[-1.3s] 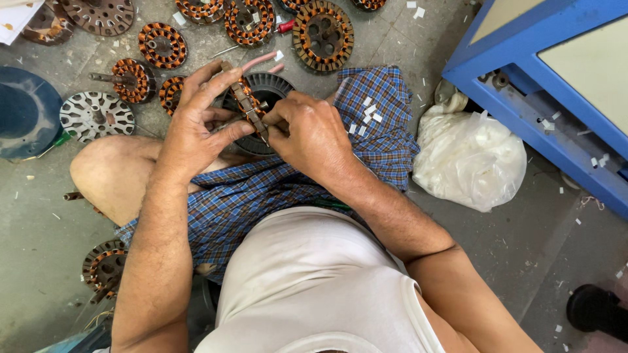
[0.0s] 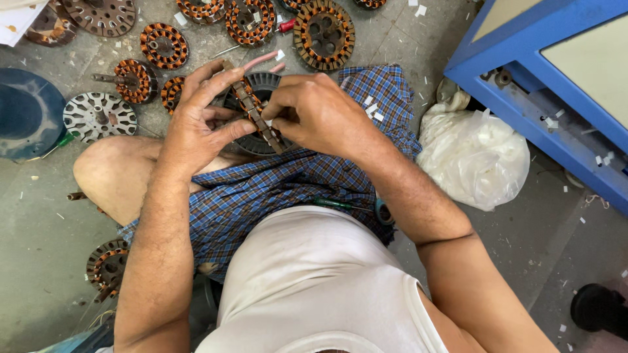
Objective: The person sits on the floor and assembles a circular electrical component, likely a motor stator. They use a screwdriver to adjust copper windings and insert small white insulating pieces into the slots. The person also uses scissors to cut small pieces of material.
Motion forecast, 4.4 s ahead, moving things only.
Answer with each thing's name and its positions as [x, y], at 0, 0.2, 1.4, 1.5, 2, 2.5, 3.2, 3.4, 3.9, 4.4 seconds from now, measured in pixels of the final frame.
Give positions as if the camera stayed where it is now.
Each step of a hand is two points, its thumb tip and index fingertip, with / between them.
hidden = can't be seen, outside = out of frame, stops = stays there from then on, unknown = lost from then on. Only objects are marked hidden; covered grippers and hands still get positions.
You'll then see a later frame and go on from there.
left hand: [255, 129]/[241, 71] [256, 129]/[241, 73] [259, 138]/[241, 67] [258, 137]/[241, 67] [254, 135]/[235, 64] [258, 141]/[238, 65] [253, 143]/[235, 66] [250, 140]/[231, 63] [243, 130]/[232, 65] [239, 137]/[244, 67]
right hand: [279, 124]/[272, 114] [275, 123]/[269, 116] [276, 124]/[270, 115] [276, 125]/[271, 117] [267, 126]/[265, 117] [274, 123]/[270, 115] [270, 124]/[271, 122] [269, 120]/[270, 115] [277, 124]/[274, 101] [325, 205]/[323, 196]

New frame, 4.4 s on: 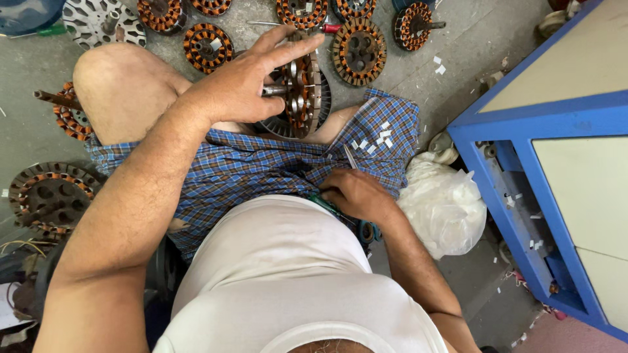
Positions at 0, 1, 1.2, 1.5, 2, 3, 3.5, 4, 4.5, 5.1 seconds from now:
copper-wound motor stator with shaft: [304, 88] [313, 87] [313, 86] [313, 86] [314, 86] [308, 84] [302, 78] [292, 87] [288, 88] [284, 90]
green-handled screwdriver: [325, 203] [349, 156] [344, 160] [337, 162] [330, 154] [348, 142] [315, 127] [353, 126] [344, 110] [348, 129]
left hand: [278, 105]/[319, 40] [310, 136]/[329, 45] [310, 136]/[329, 44] [312, 137]/[329, 45] [313, 139]/[332, 44] [313, 140]/[325, 48] [302, 116]/[312, 46] [285, 114]/[294, 55] [283, 117]/[290, 57] [280, 119]/[285, 60]
right hand: [325, 198]/[324, 189] [337, 146]/[351, 139] [331, 148]/[348, 147] [322, 149]/[346, 148] [317, 140]/[338, 140] [333, 126]/[355, 126] [315, 118]/[318, 105] [324, 114]/[329, 107] [315, 110]/[337, 99] [314, 116]/[331, 117]

